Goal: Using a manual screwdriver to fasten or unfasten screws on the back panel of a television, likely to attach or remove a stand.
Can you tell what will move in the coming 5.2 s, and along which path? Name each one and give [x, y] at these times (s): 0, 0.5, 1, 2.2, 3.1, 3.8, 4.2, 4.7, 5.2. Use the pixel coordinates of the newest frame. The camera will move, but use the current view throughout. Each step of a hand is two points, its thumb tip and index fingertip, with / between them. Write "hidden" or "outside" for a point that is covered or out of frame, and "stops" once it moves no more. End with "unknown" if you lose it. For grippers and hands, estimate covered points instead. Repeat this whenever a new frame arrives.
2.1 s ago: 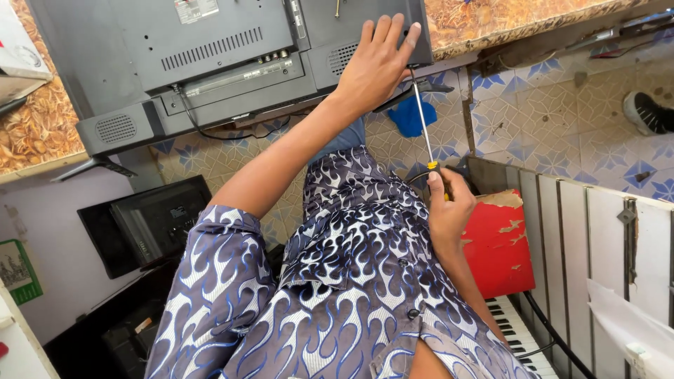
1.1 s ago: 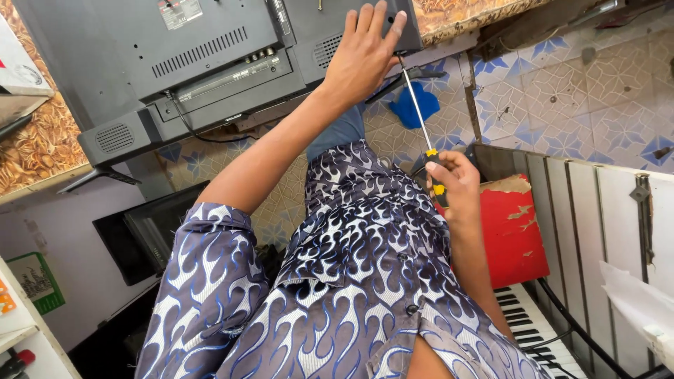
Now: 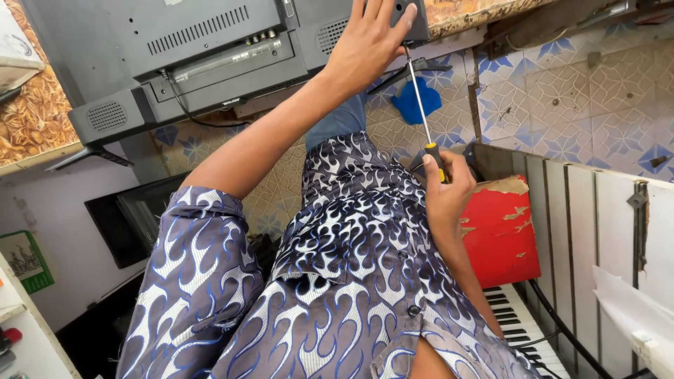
left hand: [404, 45]/[413, 3] [402, 48]/[412, 11] [405, 52]/[415, 9] [406, 47]/[416, 8] [404, 47]/[414, 8] [406, 48]/[415, 6] [406, 51]/[415, 8] [407, 52]/[414, 11] [393, 54]/[424, 32]
right hand: [429, 157]/[436, 156] [440, 150]/[425, 162] [432, 159]/[435, 153] [447, 148]/[430, 160] [430, 156]/[440, 151] [440, 164]/[424, 158] [430, 159]/[416, 154] [430, 164]/[430, 163] [440, 156]/[424, 165]

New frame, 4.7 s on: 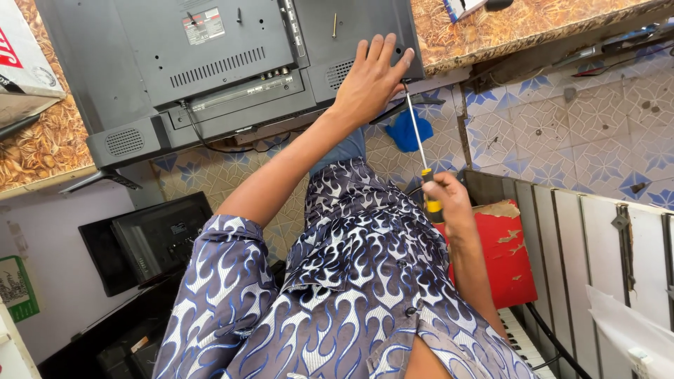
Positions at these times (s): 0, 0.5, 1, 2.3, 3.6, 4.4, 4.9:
yellow and black screwdriver: [422, 155] [424, 158] [419, 157] [403, 167] [447, 148] [463, 131] [442, 117]
long brass screw: [335, 25] [335, 25] [335, 25] [335, 25] [414, 149] [422, 124] [409, 115]
left hand: [402, 86]/[408, 52] [391, 87]/[418, 69] [399, 87]/[400, 89] [261, 40]/[257, 27] [409, 143]/[410, 134] [413, 106]/[412, 91] [403, 112]/[406, 96]
right hand: [425, 185]/[425, 184] [435, 177]/[420, 186] [432, 179]/[429, 174] [409, 194]/[415, 183] [416, 157]/[416, 145] [426, 136]/[427, 131] [415, 123]/[414, 118]

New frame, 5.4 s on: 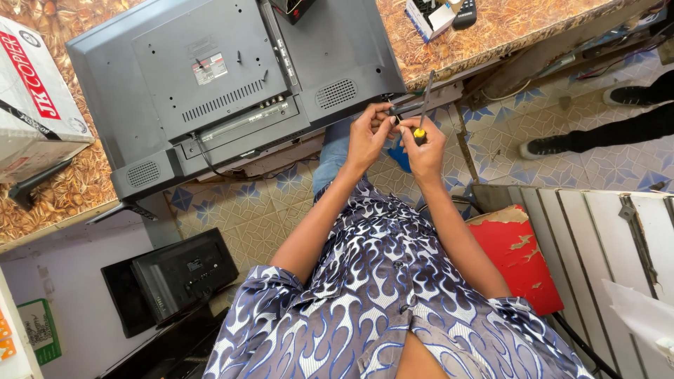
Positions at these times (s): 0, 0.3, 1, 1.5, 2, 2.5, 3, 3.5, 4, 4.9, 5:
yellow and black screwdriver: [423, 118] [424, 116] [421, 113] [425, 108] [427, 106] [429, 108] [428, 103] [422, 100] [419, 99] [404, 91] [402, 94]
long brass screw: [398, 121] [396, 121] [394, 120] [397, 114] [399, 116] [397, 105] [392, 103] [389, 102] [388, 100] hidden hidden
left hand: [393, 118]/[393, 106] [392, 117]/[393, 107] [391, 116]/[391, 103] [386, 114]/[386, 101] [394, 116]/[391, 96] [392, 116]/[392, 102] [391, 117]/[387, 103] [385, 114]/[387, 101] [383, 103]/[386, 104] stops
right hand: [404, 127]/[403, 123] [403, 126]/[402, 122] [400, 124]/[400, 120] [400, 118]/[409, 110] [403, 116]/[407, 110] [401, 116]/[412, 111] [403, 115]/[415, 99] [397, 113]/[404, 99] [397, 111]/[403, 97] [391, 115]/[391, 103] [390, 114]/[390, 102]

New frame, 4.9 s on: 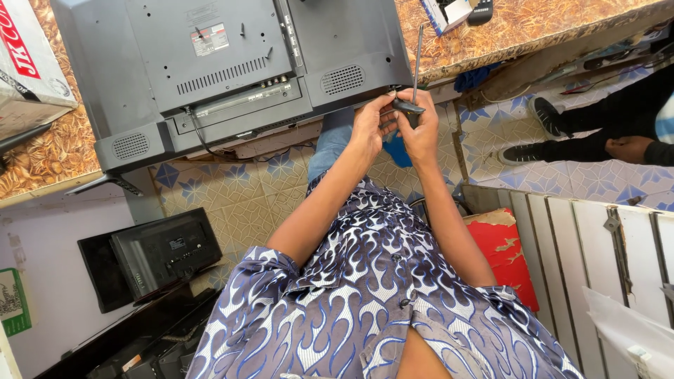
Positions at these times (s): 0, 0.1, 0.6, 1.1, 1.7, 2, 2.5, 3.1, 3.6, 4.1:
yellow and black screwdriver: [415, 84] [413, 87] [415, 88] [420, 90] [429, 86] [436, 140] [446, 164] [443, 91] [441, 91] [440, 111]
black TV stand leg: [406, 107] [406, 108] [405, 107] [405, 103] [406, 97] [407, 99] [405, 102] [411, 97] [413, 95] [408, 98]
left hand: [394, 93]/[391, 98] [394, 93]/[392, 99] [393, 92]/[391, 99] [394, 111]/[394, 93] [402, 109]/[394, 92] [404, 109]/[395, 92] [404, 107]/[395, 91] [403, 107]/[401, 86] stops
right hand: [398, 108]/[401, 95] [398, 107]/[399, 94] [397, 105]/[399, 94] [400, 102]/[406, 94] [413, 108]/[421, 87] [425, 165]/[439, 136] [426, 158]/[431, 145] [415, 98]/[417, 90] [417, 96]/[417, 87] [433, 124]/[434, 106]

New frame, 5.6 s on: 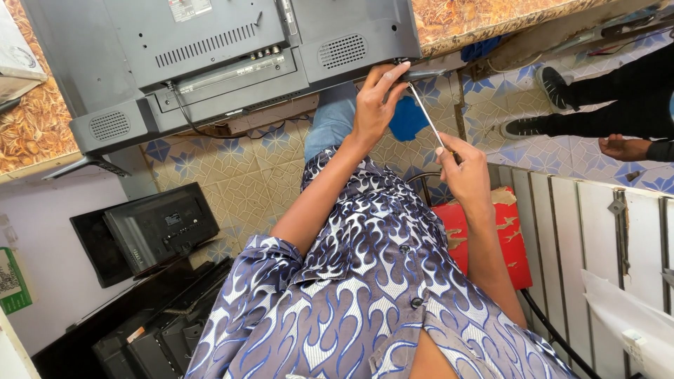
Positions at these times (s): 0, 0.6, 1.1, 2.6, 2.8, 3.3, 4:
yellow and black screwdriver: [439, 140] [438, 134] [418, 140] [428, 138] [426, 143] [433, 139] [429, 145]
left hand: [406, 84]/[407, 63] [402, 84]/[404, 63] [399, 90]/[398, 72] [413, 96]/[420, 97] [413, 98]/[417, 98] [412, 97]/[418, 98] [392, 71]/[401, 37]
right hand: [441, 149]/[434, 135] [441, 143]/[434, 131] [420, 146]/[409, 141] [434, 177]/[441, 160] [447, 172]/[428, 169] [460, 177]/[453, 169] [427, 181]/[441, 163]

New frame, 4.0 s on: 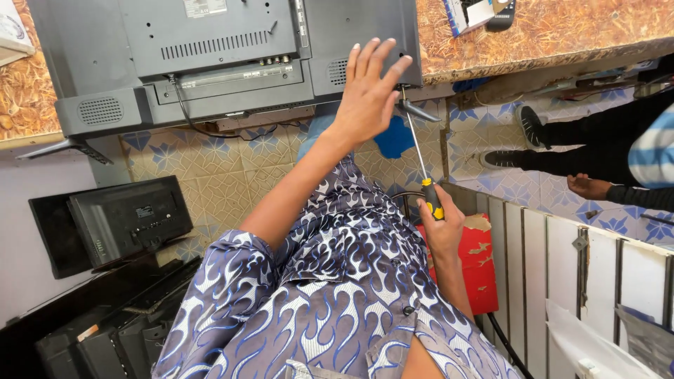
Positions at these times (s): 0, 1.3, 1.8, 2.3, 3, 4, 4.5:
left hand: [398, 96]/[411, 66] [401, 109]/[410, 64] stops
right hand: [419, 203]/[433, 187] [428, 192]/[421, 190] [422, 195]/[425, 195] [414, 193]/[419, 192] [414, 197]/[420, 193] [421, 187]/[422, 187] [418, 188]/[416, 189]

